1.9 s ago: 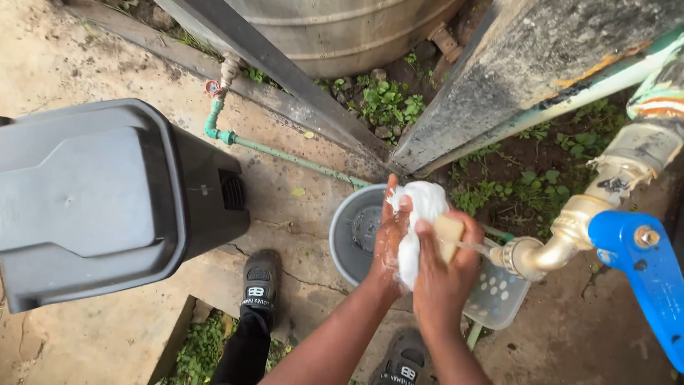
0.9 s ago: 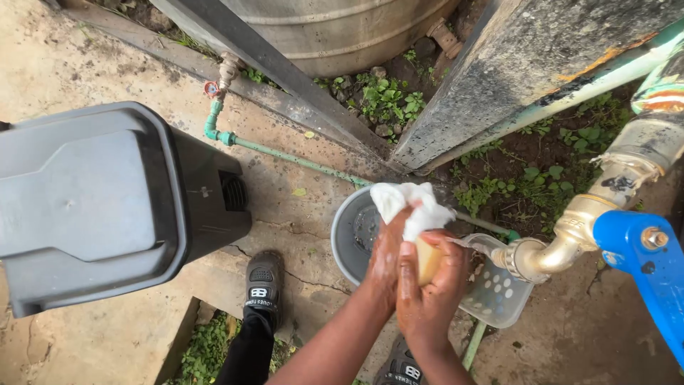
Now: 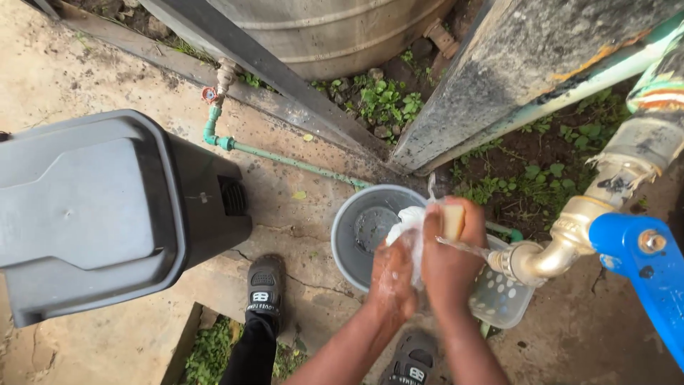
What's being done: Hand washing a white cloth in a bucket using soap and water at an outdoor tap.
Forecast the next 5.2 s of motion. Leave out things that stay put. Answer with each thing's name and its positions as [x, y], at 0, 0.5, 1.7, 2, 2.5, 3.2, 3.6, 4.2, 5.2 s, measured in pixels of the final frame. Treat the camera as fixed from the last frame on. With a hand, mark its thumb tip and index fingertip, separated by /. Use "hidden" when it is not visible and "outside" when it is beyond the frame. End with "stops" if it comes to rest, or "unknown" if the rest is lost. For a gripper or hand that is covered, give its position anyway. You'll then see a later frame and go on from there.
white cloth: [410, 233] [420, 208] [413, 245] [420, 237] [443, 222] [428, 260] [431, 219] [415, 224] [414, 224]
beige soap bar: [452, 222] [438, 256] [437, 260] [451, 241] [414, 275] [453, 246] [471, 232] [451, 242] [436, 266]
left hand: [413, 227]/[423, 223] [412, 225]/[428, 223] [415, 206]/[428, 206] [434, 239]/[439, 225] [417, 221]/[434, 217] [418, 214]/[432, 210] [414, 218]/[413, 196] [411, 238]/[417, 225] [408, 223]/[398, 205]
right hand: [431, 213]/[446, 207] [406, 233]/[430, 236] [414, 239]/[433, 231] [420, 237]/[430, 222] [402, 245]/[424, 221] [431, 198]/[434, 204] [445, 221]/[459, 219] [420, 230]/[444, 230] [410, 251]/[425, 245]

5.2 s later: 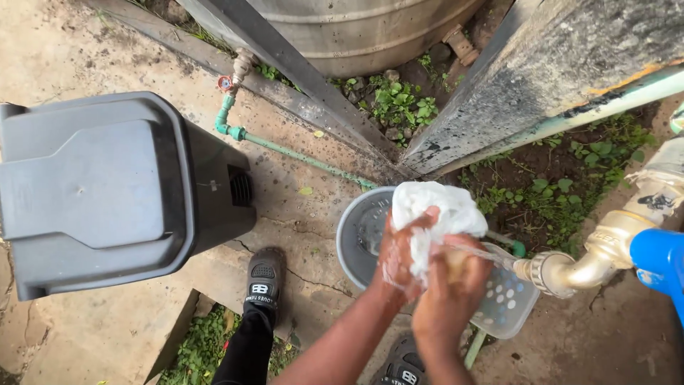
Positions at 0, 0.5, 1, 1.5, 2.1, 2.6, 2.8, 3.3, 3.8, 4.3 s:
white cloth: [436, 216] [427, 205] [427, 207] [427, 220] [434, 223] [435, 246] [412, 265] [395, 273] [442, 255] [425, 264]
beige soap bar: [455, 261] [431, 255] [457, 226] [473, 227] [436, 246] [490, 290] [476, 287] [454, 283] [478, 288] [478, 288]
blue tap handle: [665, 265] [665, 265] [665, 265] [665, 265] [665, 265] [665, 265] [665, 265] [665, 265] outside outside
left hand: [430, 215]/[419, 197] [409, 205]/[434, 206] [433, 219]/[441, 223] [419, 192]/[439, 202] [409, 216]/[428, 214] [419, 213]/[443, 214] [397, 236]/[420, 237] [384, 248]/[405, 247] [423, 223]/[454, 222] [408, 227]/[437, 229]
right hand: [431, 243]/[448, 238] [416, 234]/[421, 233] [438, 209]/[451, 204] [437, 222]/[468, 207] [422, 229]/[440, 217] [493, 267]/[489, 270] [467, 280]/[469, 283] [455, 286]/[458, 283] outside outside

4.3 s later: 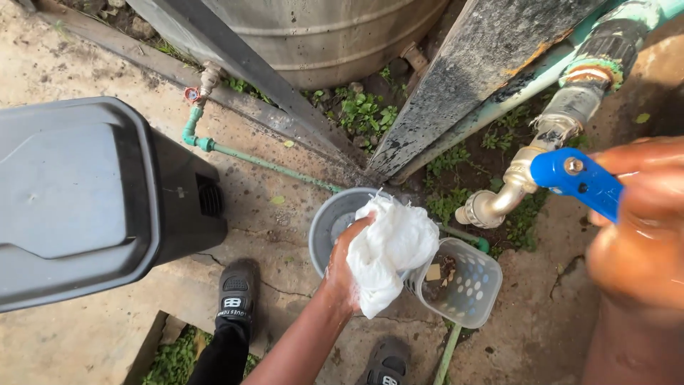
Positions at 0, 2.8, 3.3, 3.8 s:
white cloth: [388, 248] [409, 264] [412, 265] [431, 254]
gray plastic bucket: [353, 233] [389, 234] [392, 247] [397, 234]
dark gray pedal bin: [91, 200] [91, 200] [106, 200] [120, 200]
left hand: [370, 213]/[398, 215] [89, 270]/[94, 296] unknown
right hand: [623, 190]/[617, 196] [412, 281]/[411, 267] [414, 276]/[421, 268] [437, 263]/[434, 245]

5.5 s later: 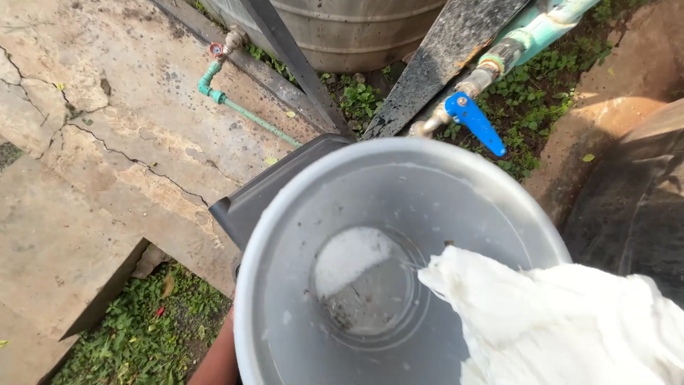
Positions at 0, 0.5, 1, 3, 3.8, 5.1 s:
white cloth: [556, 321] [480, 322] [423, 288] [327, 263] [260, 243] [278, 244]
gray plastic bucket: [395, 278] [346, 268] [329, 249] [242, 225] [219, 260] [241, 263]
dark gray pedal bin: [267, 192] [195, 228] [68, 187] stops
left hand: [281, 271]/[287, 262] [242, 285]/[252, 284] [181, 267]/[188, 254] [132, 315]/[169, 258] [79, 349]/[117, 294] [215, 176]/[274, 159]
right hand: outside/[596, 353] [510, 344]/[499, 311] [434, 302]/[428, 262] [353, 302]/[371, 257] [243, 281]/[219, 255] [270, 268]/[255, 235]

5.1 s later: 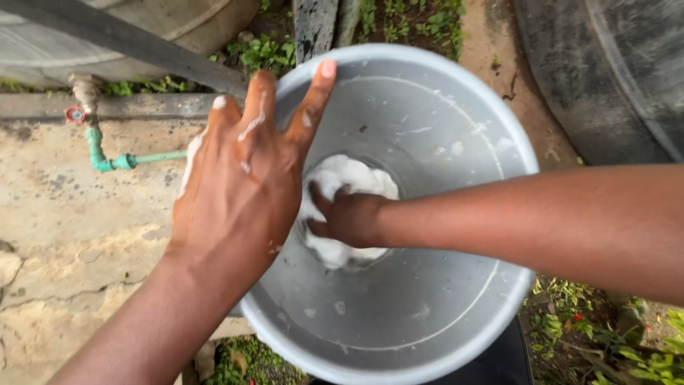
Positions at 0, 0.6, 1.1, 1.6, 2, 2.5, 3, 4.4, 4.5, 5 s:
white cloth: [347, 209] [344, 210] [350, 210] [355, 205] [348, 199] [359, 214] [302, 205] [281, 150] [277, 177] [302, 117]
gray plastic bucket: [387, 214] [379, 208] [371, 215] [378, 215] [382, 206] [384, 210] [386, 218] [404, 210] [405, 218] [400, 216]
left hand: [270, 161]/[328, 68] [280, 152]/[321, 62] [266, 146]/[301, 47] [271, 143]/[305, 38] [276, 134]/[296, 35] [276, 141]/[307, 35] [277, 150]/[285, 40] [263, 250]/[213, 162] [260, 234]/[213, 146] [255, 153]/[248, 100]
right hand: [362, 234]/[320, 222] [342, 211]/[315, 197] [343, 221]/[330, 212] [349, 221]/[319, 213] [332, 226]/[327, 219] [311, 229]/[301, 219] [298, 183]/[290, 177] [296, 150]/[311, 92] [284, 184]/[283, 112] [299, 154]/[301, 116]

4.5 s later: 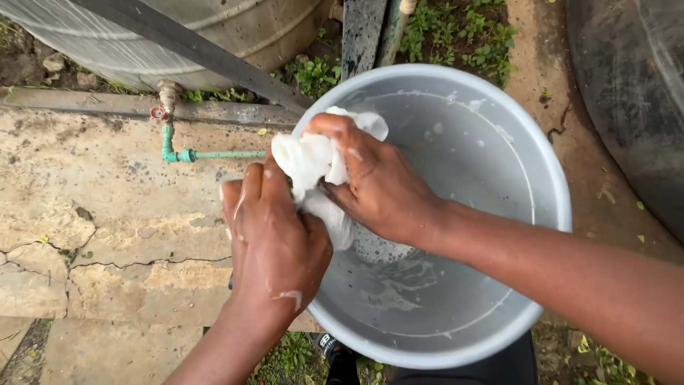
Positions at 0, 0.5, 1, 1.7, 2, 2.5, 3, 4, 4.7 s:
white cloth: [318, 166] [345, 120] [372, 117] [412, 211] [369, 190] [356, 157] [342, 141] [331, 159] [347, 123]
gray plastic bucket: [425, 216] [423, 217] [417, 221] [431, 210] [431, 207] [426, 209] [436, 200] [433, 206] [430, 208]
left hand: [299, 213]/[273, 137] [304, 148]/[304, 105] [295, 159]/[312, 90] [317, 154]/[314, 90] [321, 153]/[318, 84] [319, 126]/[319, 101] [301, 133]/[304, 97] [296, 135]/[302, 101] [291, 129]/[301, 104]
right hand: [324, 174]/[329, 113] [339, 150]/[344, 119] [380, 84]/[372, 52] [437, 249]/[405, 202] [354, 242]/[345, 192] [337, 184]/[344, 142] [342, 143]/[355, 94] [340, 180]/[326, 135] [341, 161]/[329, 119]

